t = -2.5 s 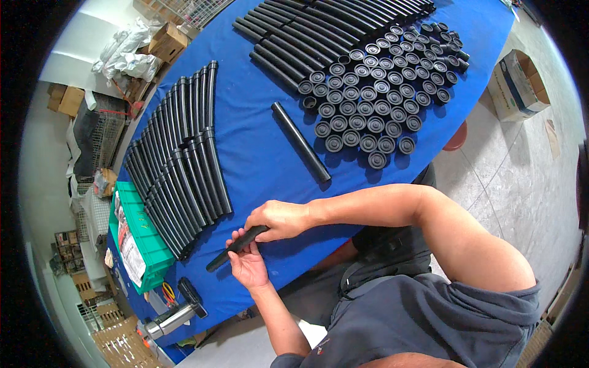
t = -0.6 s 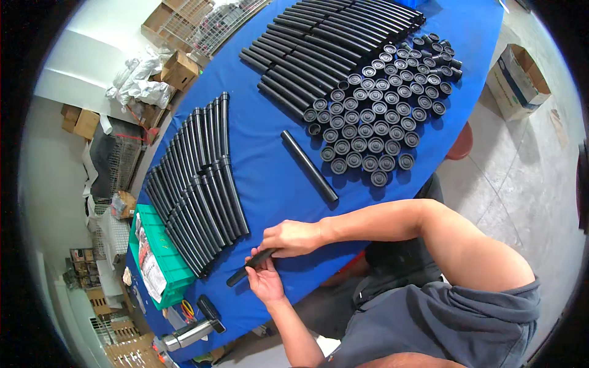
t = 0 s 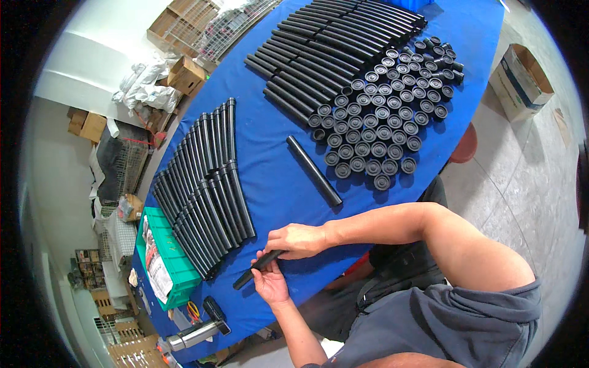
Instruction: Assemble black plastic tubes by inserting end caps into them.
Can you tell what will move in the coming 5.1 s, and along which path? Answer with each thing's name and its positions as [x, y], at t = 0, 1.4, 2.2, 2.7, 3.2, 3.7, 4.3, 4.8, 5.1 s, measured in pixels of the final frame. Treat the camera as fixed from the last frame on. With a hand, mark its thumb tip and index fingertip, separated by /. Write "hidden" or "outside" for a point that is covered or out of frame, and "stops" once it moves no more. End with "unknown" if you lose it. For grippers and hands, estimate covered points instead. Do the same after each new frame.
black plastic tube with end cap: [260, 265] [263, 262] [263, 262] [264, 263] [267, 267] [276, 273] [159, 195] [167, 197] [166, 201]
left hand: [251, 271]/[254, 260] [259, 266]/[257, 257] [262, 265]/[258, 257] [265, 266]/[258, 258] [249, 290]/[239, 285] [277, 286]/[268, 274] [161, 195]/[158, 197] [176, 185]/[169, 188] [173, 190]/[167, 191]
right hand: [281, 259]/[272, 250] [287, 253]/[281, 245] [284, 252]/[275, 241] [283, 254]/[278, 246] [284, 248]/[280, 245] [287, 260]/[279, 251] [284, 246]/[277, 236] [288, 250]/[282, 242] [288, 252]/[283, 244]

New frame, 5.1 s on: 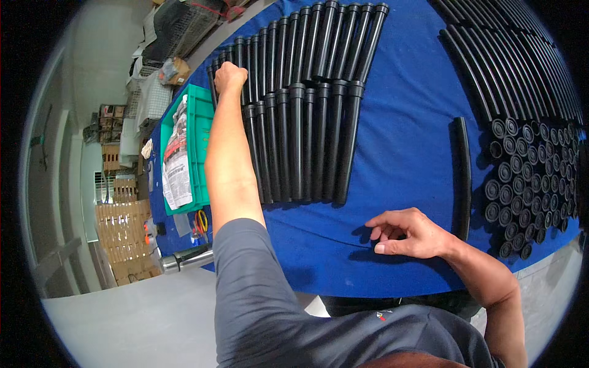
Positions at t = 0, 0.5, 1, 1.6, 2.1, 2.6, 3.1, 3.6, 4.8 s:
black plastic tube: [464, 178] [464, 178] [464, 178] [438, 170] [453, 177] [453, 177] [453, 177] [448, 169] [353, 258]
black plastic end cap: [496, 149] [496, 149] [496, 149] [496, 149] [490, 143] [405, 148] [404, 162] stops
left hand: [240, 71]/[231, 69] [237, 61]/[220, 65] [415, 107]/[410, 91] [435, 160]/[428, 140] [474, 144]/[476, 131] [397, 150]/[392, 144] [390, 165]/[385, 150] [448, 172]/[441, 162] [339, 243]/[333, 231]
right hand: [377, 249]/[370, 227] [367, 250]/[363, 231] [362, 254]/[366, 241] [359, 251]/[362, 235] [355, 248]/[348, 230] [361, 252]/[364, 237] [362, 249]/[365, 234] [363, 250]/[361, 234] [362, 258]/[338, 238]

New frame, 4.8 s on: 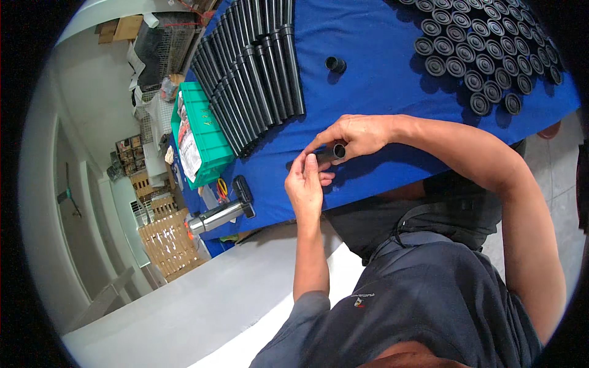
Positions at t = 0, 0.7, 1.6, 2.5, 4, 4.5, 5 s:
black plastic tube: [319, 158] [324, 156] [322, 155] [312, 152] [284, 164] [319, 148] [317, 149]
left hand: [311, 153]/[311, 149] [326, 171]/[316, 159] [324, 174]/[316, 163] [300, 163]/[318, 159] [292, 164]/[286, 151] [311, 164]/[315, 166] [317, 157]/[304, 146]

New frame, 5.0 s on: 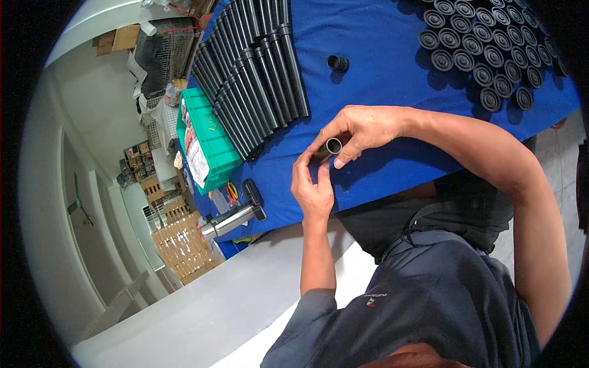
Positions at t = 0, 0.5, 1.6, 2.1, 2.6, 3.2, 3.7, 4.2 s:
black plastic tube: [323, 154] [327, 155] [300, 159] [299, 159] [299, 159] [299, 155] [306, 148] [309, 153]
black plastic end cap: [338, 63] [338, 63] [334, 80] [340, 123] [341, 127] [339, 128] [345, 118] [346, 127]
left hand: [324, 160]/[311, 149] [325, 164]/[312, 145] [326, 145]/[315, 134] [319, 142]/[312, 132] [323, 141]/[315, 134] [323, 138]/[317, 130] [302, 155]/[298, 138] [301, 163]/[297, 150]
right hand: [340, 165]/[315, 154] [341, 159]/[326, 152] [341, 87]/[331, 68] [346, 133]/[329, 117] [348, 134]/[330, 121] [348, 134]/[329, 121] [343, 132]/[338, 118] [345, 139]/[336, 124]

